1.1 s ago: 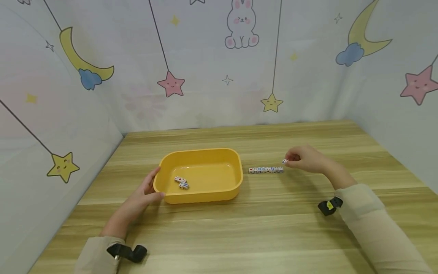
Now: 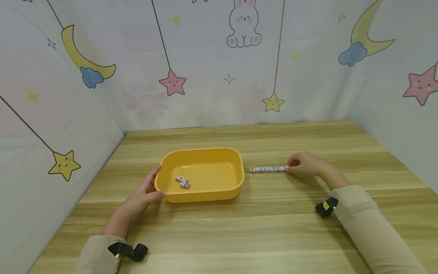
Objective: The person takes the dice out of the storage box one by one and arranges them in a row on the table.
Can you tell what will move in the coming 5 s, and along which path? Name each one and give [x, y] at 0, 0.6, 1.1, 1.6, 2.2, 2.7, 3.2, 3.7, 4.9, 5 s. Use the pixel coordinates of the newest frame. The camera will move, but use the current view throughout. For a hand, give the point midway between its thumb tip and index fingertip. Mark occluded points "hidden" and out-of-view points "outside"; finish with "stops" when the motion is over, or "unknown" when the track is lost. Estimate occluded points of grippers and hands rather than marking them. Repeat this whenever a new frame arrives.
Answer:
right hand: [283, 169] [282, 170] [282, 164] [258, 155] [222, 156] [202, 165] [188, 172] [183, 178] [184, 183] [184, 183]

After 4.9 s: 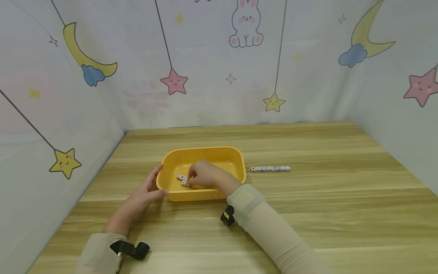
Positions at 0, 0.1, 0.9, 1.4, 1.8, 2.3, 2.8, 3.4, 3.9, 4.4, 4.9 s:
small white die: [188, 185] [188, 185] [188, 184] [188, 183] [188, 183] [189, 182] [201, 173] [229, 159] [256, 157] [284, 157] [294, 160]
right hand: [185, 182] [186, 182] [185, 184] [186, 184] [186, 185] [187, 183] [199, 175] [225, 162] [251, 161] [278, 160] [288, 162]

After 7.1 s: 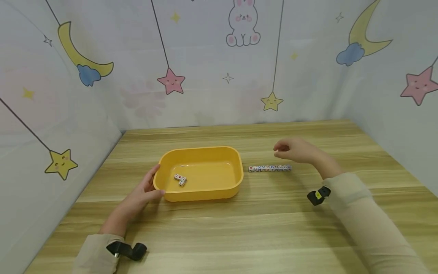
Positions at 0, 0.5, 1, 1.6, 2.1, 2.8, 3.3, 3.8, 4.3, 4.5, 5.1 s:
right hand: [269, 153] [246, 150] [229, 152] [206, 159] [189, 167] [179, 178] [179, 181] [179, 182] [180, 184] [180, 184] [183, 183]

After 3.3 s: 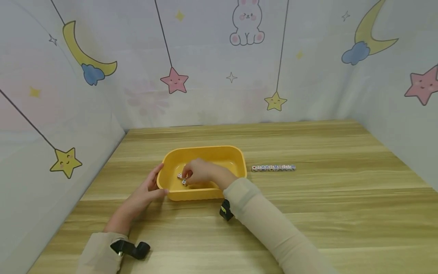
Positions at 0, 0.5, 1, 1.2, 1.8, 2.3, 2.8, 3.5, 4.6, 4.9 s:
small white die: [184, 183] [184, 183] [185, 183] [185, 183] [188, 181] [196, 176] [212, 168] [254, 153] [297, 160] [299, 164]
right hand: [182, 181] [182, 182] [182, 183] [183, 183] [186, 182] [194, 177] [209, 170] [251, 156] [292, 162] [294, 165]

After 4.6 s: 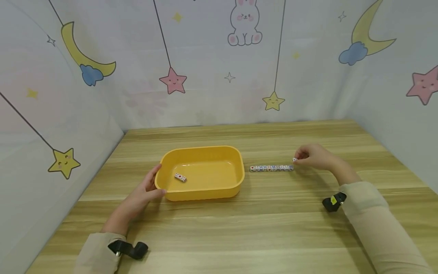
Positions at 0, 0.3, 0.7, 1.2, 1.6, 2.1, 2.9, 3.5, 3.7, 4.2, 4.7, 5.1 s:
right hand: [290, 162] [292, 165] [291, 167] [290, 168] [289, 163] [269, 150] [218, 153] [191, 162] [183, 165] [176, 168] [179, 172] [180, 174]

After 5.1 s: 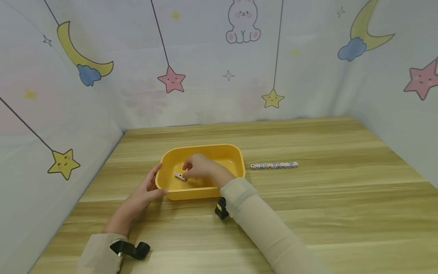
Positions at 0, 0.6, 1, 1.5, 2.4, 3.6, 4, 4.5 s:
small white die: [185, 179] [185, 178] [185, 179] [185, 178] [185, 177] [213, 154] [225, 154] [248, 147]
right hand: [180, 173] [183, 176] [184, 177] [184, 179] [184, 178] [209, 156] [222, 156] [243, 150]

